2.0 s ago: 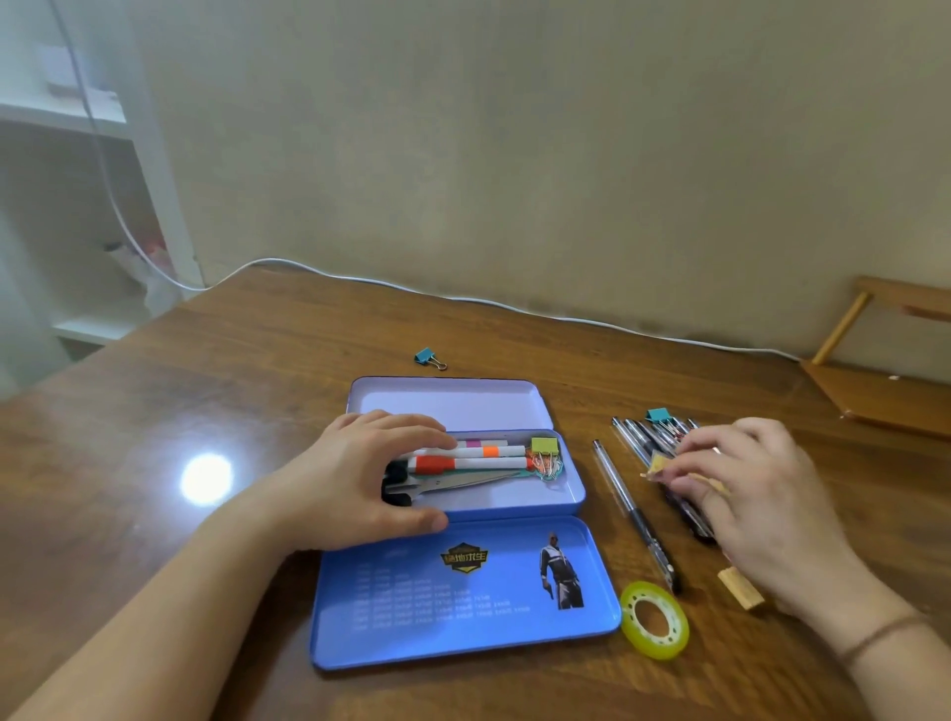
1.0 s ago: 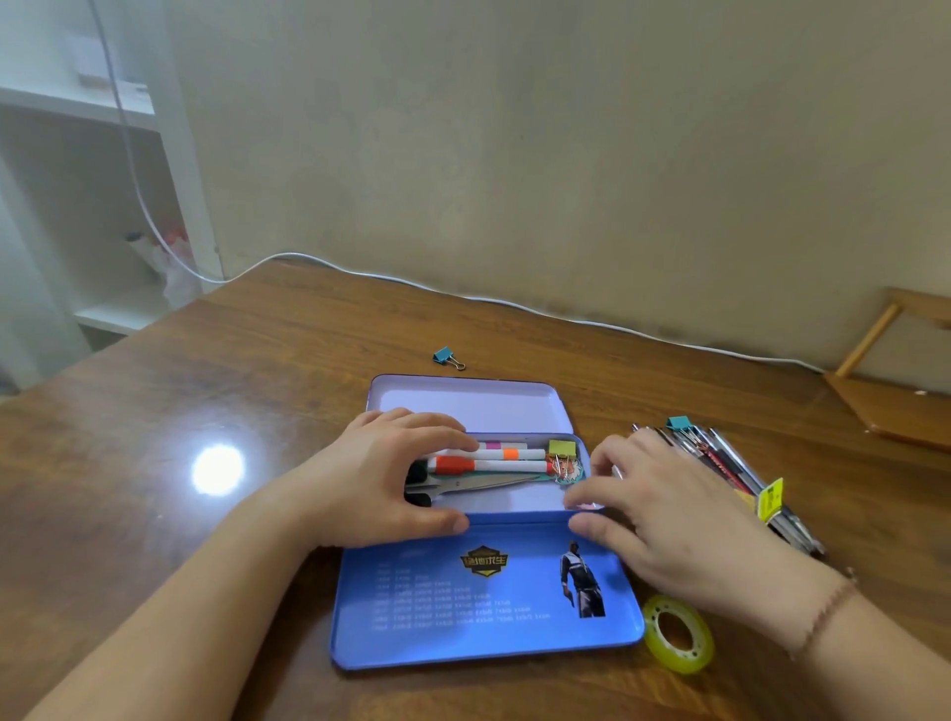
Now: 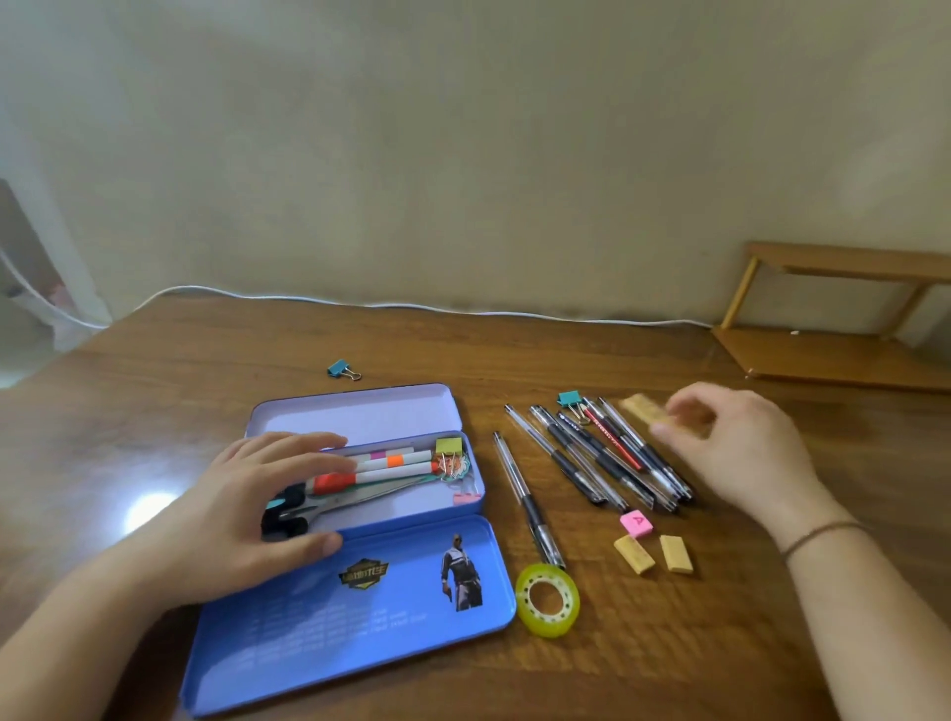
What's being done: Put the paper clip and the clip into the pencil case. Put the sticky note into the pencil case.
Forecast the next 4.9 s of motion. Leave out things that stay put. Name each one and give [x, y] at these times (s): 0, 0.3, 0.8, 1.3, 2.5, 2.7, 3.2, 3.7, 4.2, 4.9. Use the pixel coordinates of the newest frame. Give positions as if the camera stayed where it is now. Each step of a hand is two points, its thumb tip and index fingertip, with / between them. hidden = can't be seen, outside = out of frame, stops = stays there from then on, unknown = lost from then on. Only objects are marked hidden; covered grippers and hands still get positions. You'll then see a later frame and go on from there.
teal binder clip: [340, 370] [340, 370] [340, 370] [336, 371] [422, 485] [430, 491] stops
teal binder clip: [571, 400] [571, 400] [571, 393] hidden [449, 476] [454, 464] [460, 471] stops
yellow sticky note pack: [648, 412] [694, 422] [689, 428] [684, 434] [684, 434] [684, 434] [684, 434] [674, 425] [703, 435] [386, 437]
left hand: [338, 539]/[360, 463] [406, 520]/[426, 460] [311, 369]/[332, 348] [322, 371]/[333, 361] [429, 487]/[411, 486] [408, 500]/[398, 485] [422, 541]/[429, 477] [349, 560]/[366, 431] [381, 527]/[383, 426] [351, 446]/[354, 434]
right hand: [647, 423]/[659, 409] [686, 425]/[695, 422] [561, 397]/[554, 382] [463, 430]/[462, 433] [439, 453]/[413, 449] [429, 468]/[411, 458] [471, 413]/[447, 413] [676, 422]/[675, 405] [699, 454]/[705, 404] [437, 457]/[408, 389]

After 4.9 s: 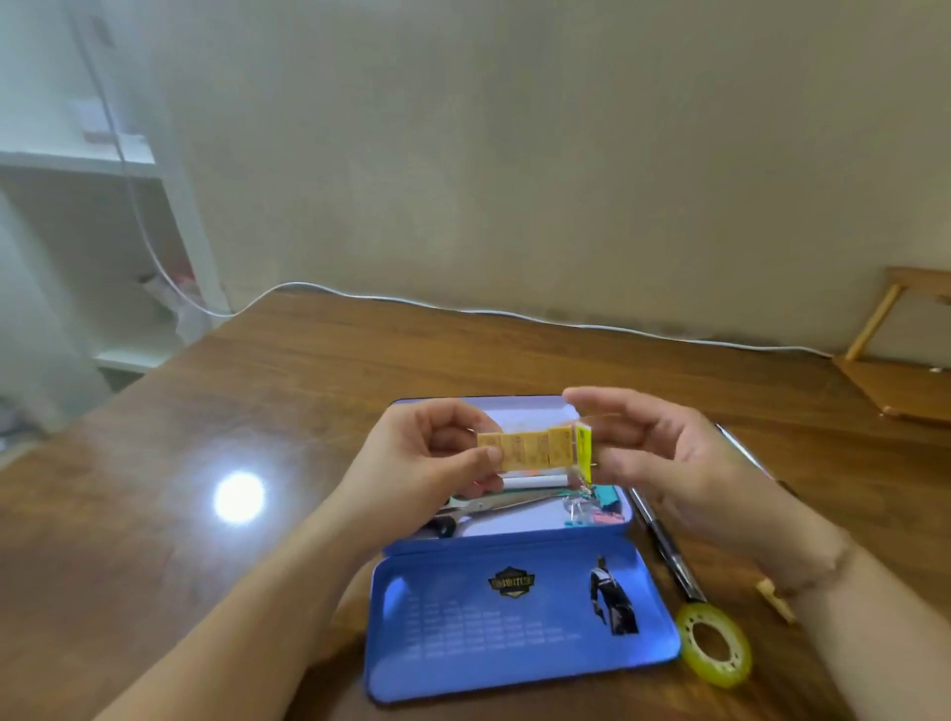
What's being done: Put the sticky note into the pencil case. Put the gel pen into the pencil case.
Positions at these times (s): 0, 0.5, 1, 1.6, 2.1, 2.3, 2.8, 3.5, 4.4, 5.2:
yellow sticky note pack: [535, 449] [512, 502] [512, 518] [509, 518] hidden hidden hidden hidden hidden hidden
blue pencil case inner tray: [520, 614] [520, 614] [520, 614] [495, 623] [500, 500] [486, 479] [473, 497] [494, 492] [517, 510] [517, 510]
black gel pen: [664, 543] [664, 543] [664, 543] [664, 543] hidden hidden hidden hidden [678, 429] [493, 469]
left hand: [493, 453]/[495, 442] [477, 510]/[507, 504] [480, 509]/[507, 521] [471, 486]/[469, 443] [409, 396]/[432, 394] [443, 517]/[444, 428] [443, 561]/[448, 450] [507, 541]/[482, 435] [589, 546]/[563, 400] [463, 474]/[470, 474]
right hand: [589, 475]/[558, 402] [545, 509]/[535, 505] [566, 520]/[514, 525] [531, 694]/[526, 634] [537, 552]/[542, 554] [515, 512]/[518, 518] [501, 516]/[478, 470] [525, 474]/[507, 417] [718, 465]/[710, 488] [510, 457]/[524, 455]

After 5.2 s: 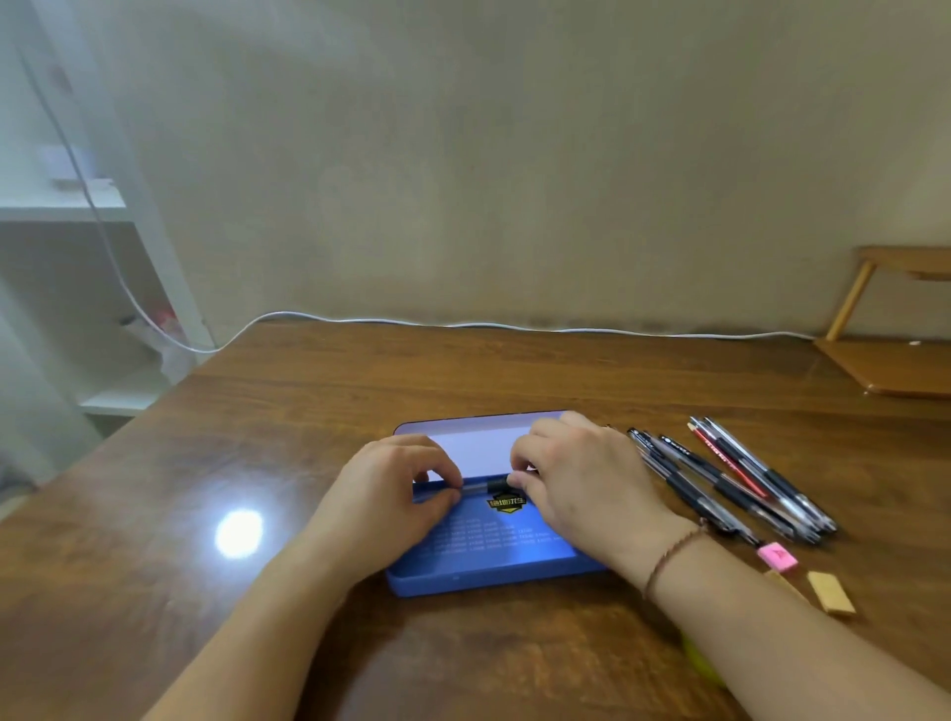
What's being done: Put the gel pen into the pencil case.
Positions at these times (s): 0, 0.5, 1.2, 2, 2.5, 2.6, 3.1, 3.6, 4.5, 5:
black gel pen: [681, 485] [644, 465] [511, 491] [483, 495] stops
black gel pen: [694, 486] [694, 486] [694, 486] [694, 486] [655, 443] [651, 445] [645, 431] [483, 521] [485, 504] [488, 502]
black gel pen: [728, 486] [728, 486] [728, 486] [728, 486] [728, 486] [728, 486] [728, 486] [728, 486] [733, 478] [676, 421]
left hand: [455, 493]/[463, 493] [452, 493]/[456, 490] [441, 459]/[456, 464] [453, 503]/[446, 487] [449, 488]/[446, 490] [450, 489]/[447, 490] [440, 471]/[445, 474] [425, 443]/[438, 458] [455, 494]/[453, 484] [449, 444]/[441, 427]
right hand: [501, 472]/[515, 468] [644, 478]/[671, 481] [522, 487]/[523, 476] [675, 435]/[691, 434] [638, 440]/[647, 430] [638, 444]/[643, 435] [615, 403]/[580, 398] [517, 503]/[518, 483] [691, 475]/[709, 472] [658, 399]/[649, 412]

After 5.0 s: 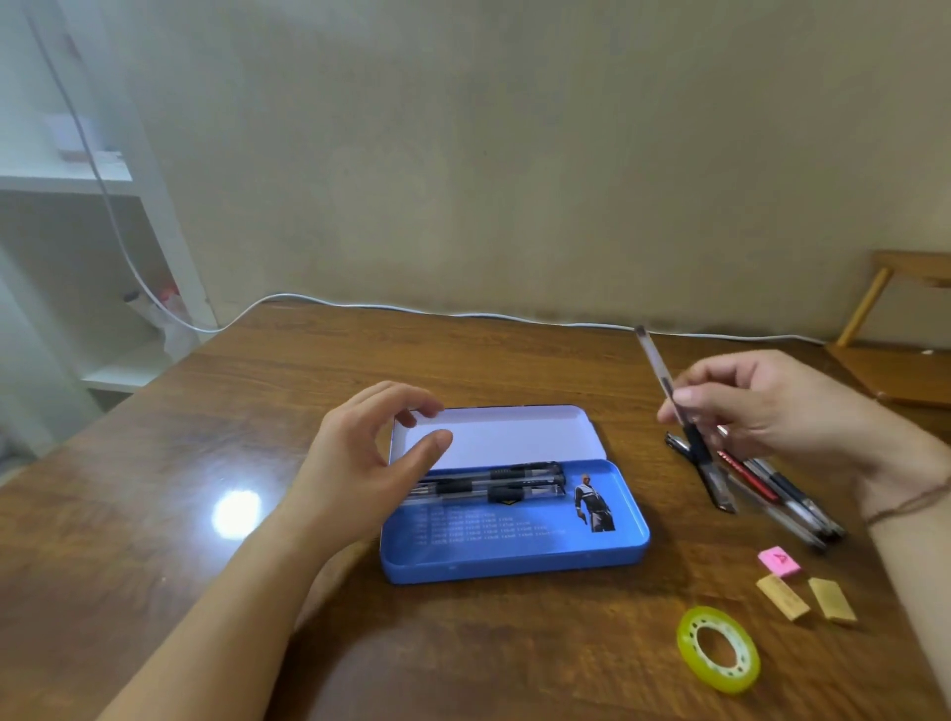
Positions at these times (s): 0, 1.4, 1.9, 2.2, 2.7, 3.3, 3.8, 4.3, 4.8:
black gel pen: [684, 419] [489, 506] stops
black gel pen: [744, 491] [742, 488] [698, 432] [541, 476] [493, 515] stops
black gel pen: [776, 485] [776, 485] [776, 485] [776, 485] [776, 485] [764, 479] [731, 419] [471, 531] [492, 526]
black gel pen: [791, 485] [791, 485] [791, 485] [791, 485] [791, 485] [791, 485] [791, 485] [791, 485] [774, 442]
left hand: [451, 432]/[444, 415] [466, 515]/[453, 498] [457, 503]/[449, 491] [454, 491]/[448, 480] [466, 495]/[454, 472] [463, 512]/[452, 491] [456, 496]/[449, 485] [437, 440]/[439, 446] [452, 534]/[464, 470]
right hand: [666, 396]/[657, 409] [662, 433]/[677, 426] [674, 387]/[674, 349] [575, 461]/[584, 442] [516, 511]/[536, 497] [732, 456]/[738, 453] [702, 397]/[706, 406] [480, 522]/[488, 534] [626, 418]/[635, 407]

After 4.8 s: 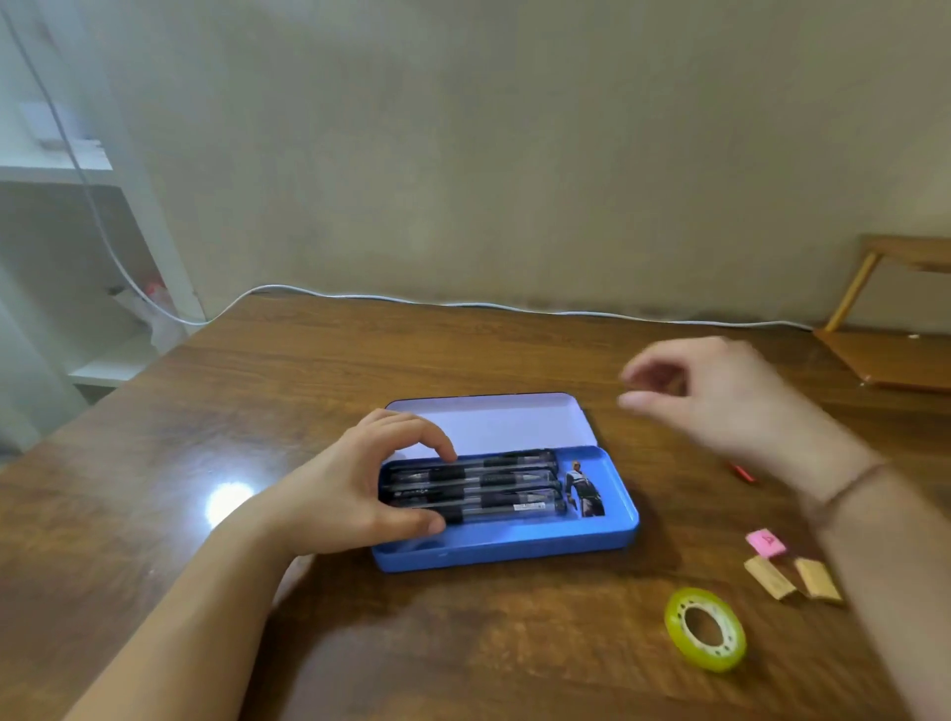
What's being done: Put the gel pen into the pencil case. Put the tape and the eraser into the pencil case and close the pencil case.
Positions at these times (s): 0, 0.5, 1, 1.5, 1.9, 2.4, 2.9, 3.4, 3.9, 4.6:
black gel pen: [480, 511] [482, 512] [492, 525] [501, 537] stops
black gel pen: [758, 423] [749, 393] [470, 518] [478, 524] [501, 553] stops
short red pencil: [739, 470] [739, 470] [739, 470] [739, 470] [714, 444] [466, 496] [520, 567] stops
yellow-green tape roll: [704, 629] [704, 629] [704, 629] [704, 629] [704, 629] [704, 629] [704, 629] [716, 630] [617, 505] [606, 496]
left hand: [442, 521]/[454, 458] [448, 503]/[455, 457] [438, 471]/[448, 446] [440, 517]/[459, 460] [442, 506]/[457, 458] [424, 441]/[441, 436] [458, 503]/[460, 447] [494, 563]/[505, 452] [502, 593]/[527, 465] [520, 579]/[531, 449]
right hand: [615, 404]/[625, 393] [766, 414]/[768, 413] [496, 493]/[480, 486] [499, 505]/[516, 488] [709, 445]/[739, 443] [495, 501]/[496, 494] [532, 469]/[525, 441] [687, 694]/[637, 612] [611, 529]/[582, 478] [634, 566]/[618, 434]

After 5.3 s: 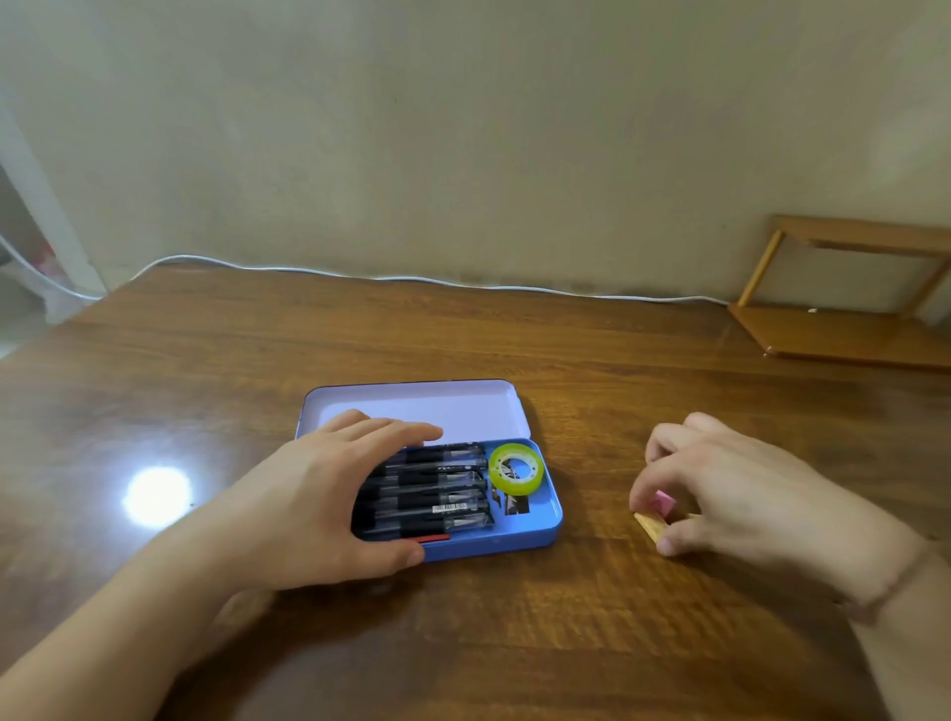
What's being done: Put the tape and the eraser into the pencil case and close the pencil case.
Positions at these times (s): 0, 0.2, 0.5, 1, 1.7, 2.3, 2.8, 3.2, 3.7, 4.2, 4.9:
tan eraser: [654, 528] [583, 483] [510, 501] stops
tan eraser: [694, 527] [694, 527] [694, 527] [694, 527] [548, 497] [541, 509] stops
pink letter A eraser: [664, 502] [664, 502] [664, 502] [664, 502] hidden hidden [660, 499] [519, 505] [515, 520] stops
left hand: [422, 562]/[446, 430] [423, 560]/[446, 432] [422, 560]/[445, 432] [436, 551]/[455, 455] [515, 605]/[509, 510] [530, 628]/[516, 512] [516, 607]/[520, 478] [442, 568]/[449, 440] [439, 560]/[448, 440] [440, 563]/[451, 437] [256, 322]/[299, 345]
right hand: [635, 548]/[610, 508] [592, 498]/[559, 469] [528, 507]/[516, 501] [706, 541]/[680, 480] [550, 478]/[538, 479] [531, 503]/[533, 497] [642, 509]/[638, 497] [518, 501]/[508, 490] [511, 502]/[509, 512] [509, 506]/[501, 499] [601, 372]/[556, 361]

